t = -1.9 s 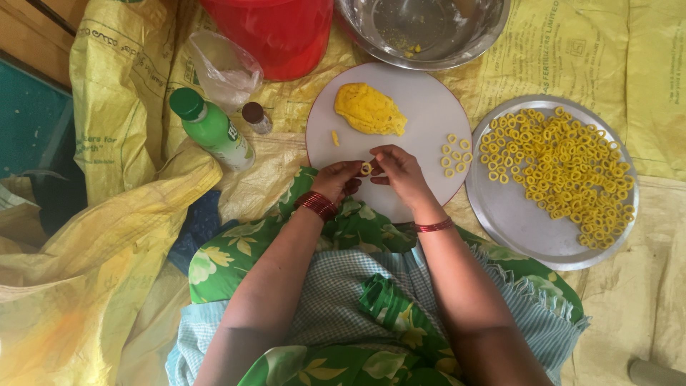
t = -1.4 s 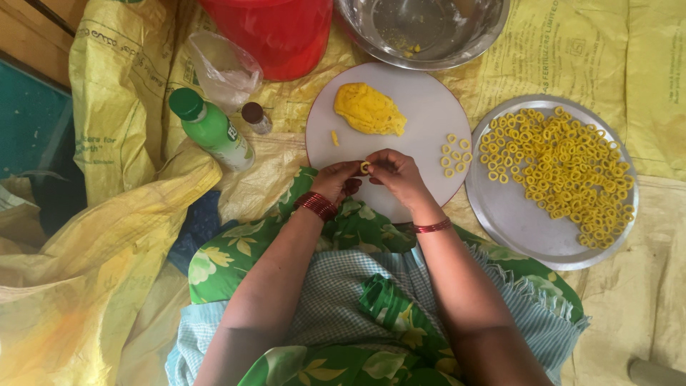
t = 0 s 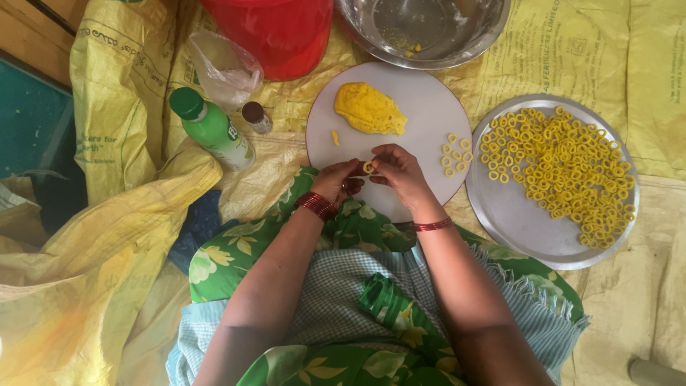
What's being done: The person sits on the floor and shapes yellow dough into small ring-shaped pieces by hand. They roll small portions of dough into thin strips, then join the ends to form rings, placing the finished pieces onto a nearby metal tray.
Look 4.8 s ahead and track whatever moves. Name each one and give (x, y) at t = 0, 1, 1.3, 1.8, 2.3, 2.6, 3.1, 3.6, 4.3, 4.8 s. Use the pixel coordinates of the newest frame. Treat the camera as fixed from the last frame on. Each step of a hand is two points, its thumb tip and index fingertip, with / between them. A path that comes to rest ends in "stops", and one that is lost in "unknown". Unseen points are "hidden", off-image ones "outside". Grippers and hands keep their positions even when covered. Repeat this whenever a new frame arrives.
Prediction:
small yellow dough ring: (369, 167) (366, 166) (367, 163) (470, 124) (458, 181) stops
small yellow dough strip: (334, 137) (334, 137) (334, 137) (334, 137) (334, 137) (334, 137) (334, 137) (334, 137) (361, 140) (384, 159)
left hand: (353, 161)/(362, 165) (355, 164)/(359, 166) (354, 161)/(360, 164) (355, 163)/(360, 162) (354, 162)/(357, 162) (355, 162)/(359, 163) (334, 154)/(332, 152) (336, 189)/(319, 176) (334, 195)/(319, 175) (328, 183)/(319, 180)
right hand: (376, 162)/(374, 153) (377, 159)/(369, 157) (372, 165)/(370, 151) (469, 133)/(476, 115) (460, 184)/(462, 167) (463, 176)/(466, 163) (434, 168)/(434, 159) (359, 159)/(360, 158) (366, 146)/(367, 140) (388, 166)/(390, 160)

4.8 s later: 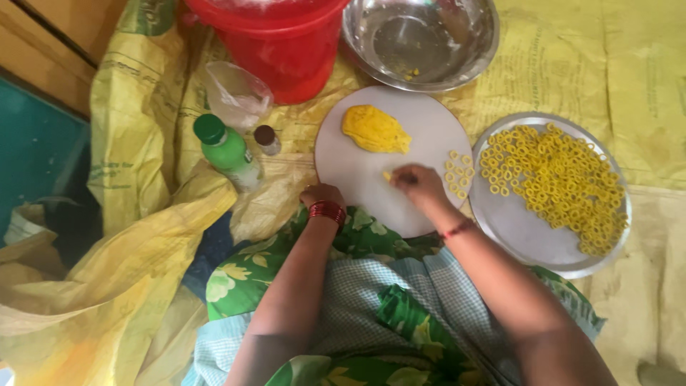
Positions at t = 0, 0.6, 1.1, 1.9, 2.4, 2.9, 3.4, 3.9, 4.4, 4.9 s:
small yellow dough strip: (388, 176) (395, 183) (403, 179) hidden hidden hidden (384, 169) (385, 169) (381, 169) (379, 168)
left hand: (334, 200)/(325, 197) (335, 215)/(323, 204) (339, 212)/(318, 203) (344, 218)/(323, 203) (352, 203)/(322, 168) (342, 202)/(327, 173) (347, 204)/(331, 173) (351, 204)/(331, 173) stops
right hand: (393, 181)/(394, 176) (411, 176)/(410, 173) (391, 194)/(408, 169) (368, 205)/(378, 174) (369, 202)/(378, 172) (367, 198)/(379, 169) (371, 197)/(381, 167) (373, 198)/(383, 168) (369, 202)/(378, 171) (370, 202)/(379, 174)

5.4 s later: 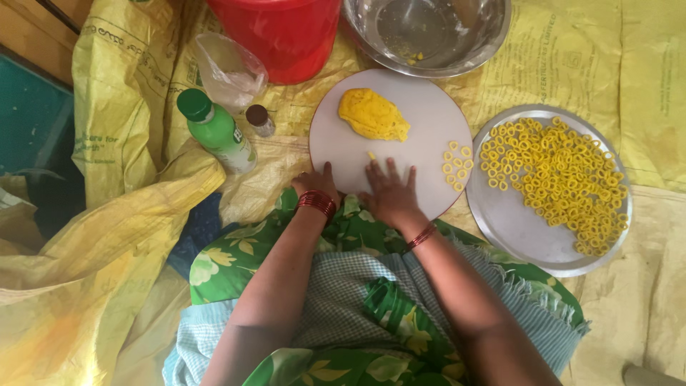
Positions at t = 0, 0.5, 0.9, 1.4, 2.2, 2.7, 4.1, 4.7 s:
small yellow dough strip: (373, 159) (371, 158) (377, 153) (404, 171) (396, 175) (396, 168) hidden (396, 160)
right hand: (362, 194)/(371, 165) (360, 194)/(370, 164) (363, 192)/(374, 162) (417, 165)/(416, 159) (392, 187)/(409, 160) (382, 187)/(402, 157) (366, 192)/(379, 161) (383, 177)/(402, 151)

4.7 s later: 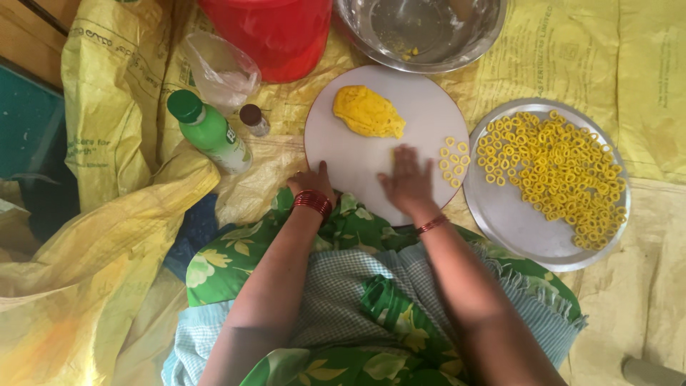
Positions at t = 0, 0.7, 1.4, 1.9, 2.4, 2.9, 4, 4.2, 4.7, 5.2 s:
small yellow dough strip: (393, 157) hidden hidden (364, 160) (368, 159) (374, 153) (387, 160) (365, 159) (398, 159) (386, 156)
right hand: (380, 174)/(399, 148) (379, 174)/(399, 148) (352, 190)/(364, 157) (350, 201)/(351, 166) (353, 198)/(361, 164) (359, 193)/(373, 161) (380, 187)/(398, 160) (353, 202)/(367, 170) (409, 180)/(431, 153) (371, 194)/(391, 166)

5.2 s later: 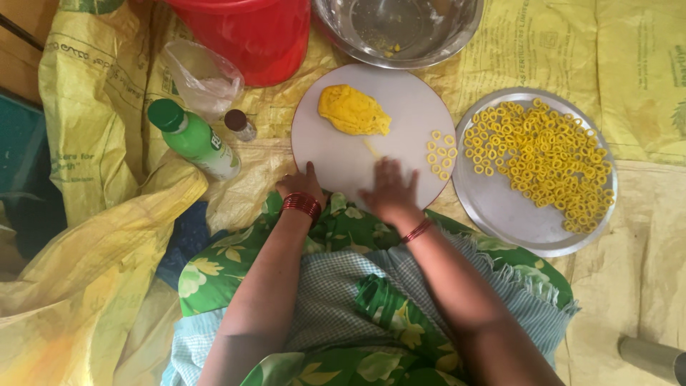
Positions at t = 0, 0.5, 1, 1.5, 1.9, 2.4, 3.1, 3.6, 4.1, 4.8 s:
small yellow dough strip: (373, 151) (364, 158) (363, 161) (360, 161) (361, 162) (385, 157) (361, 154) (373, 152) (378, 147) (364, 150)
right hand: (360, 191)/(379, 161) (362, 202)/(376, 169) (355, 212)/(370, 177) (352, 206)/(368, 174) (349, 206)/(367, 175) (393, 192)/(411, 163) (350, 197)/(359, 164) (355, 191)/(375, 159) (362, 183)/(383, 154) (349, 196)/(364, 163)

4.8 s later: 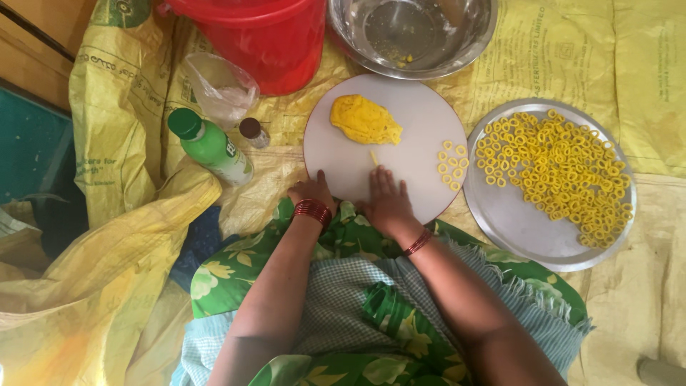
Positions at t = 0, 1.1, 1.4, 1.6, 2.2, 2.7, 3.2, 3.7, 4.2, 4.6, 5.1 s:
small yellow dough strip: (374, 159) (398, 174) (400, 182) hidden hidden hidden hidden (395, 159) (394, 159) hidden hidden
left hand: (340, 202)/(318, 169) (344, 195)/(329, 158) (364, 207)/(356, 173) (359, 207)/(354, 176) stops
right hand: (358, 203)/(374, 171) (402, 194)/(414, 192) (404, 182)/(416, 167) (376, 185)/(394, 156) (368, 189)/(380, 160) (371, 184)/(383, 157) (372, 182)/(386, 154) (385, 172)/(402, 148) (381, 174)/(396, 149) (368, 183)/(377, 156) (365, 186)/(376, 157)

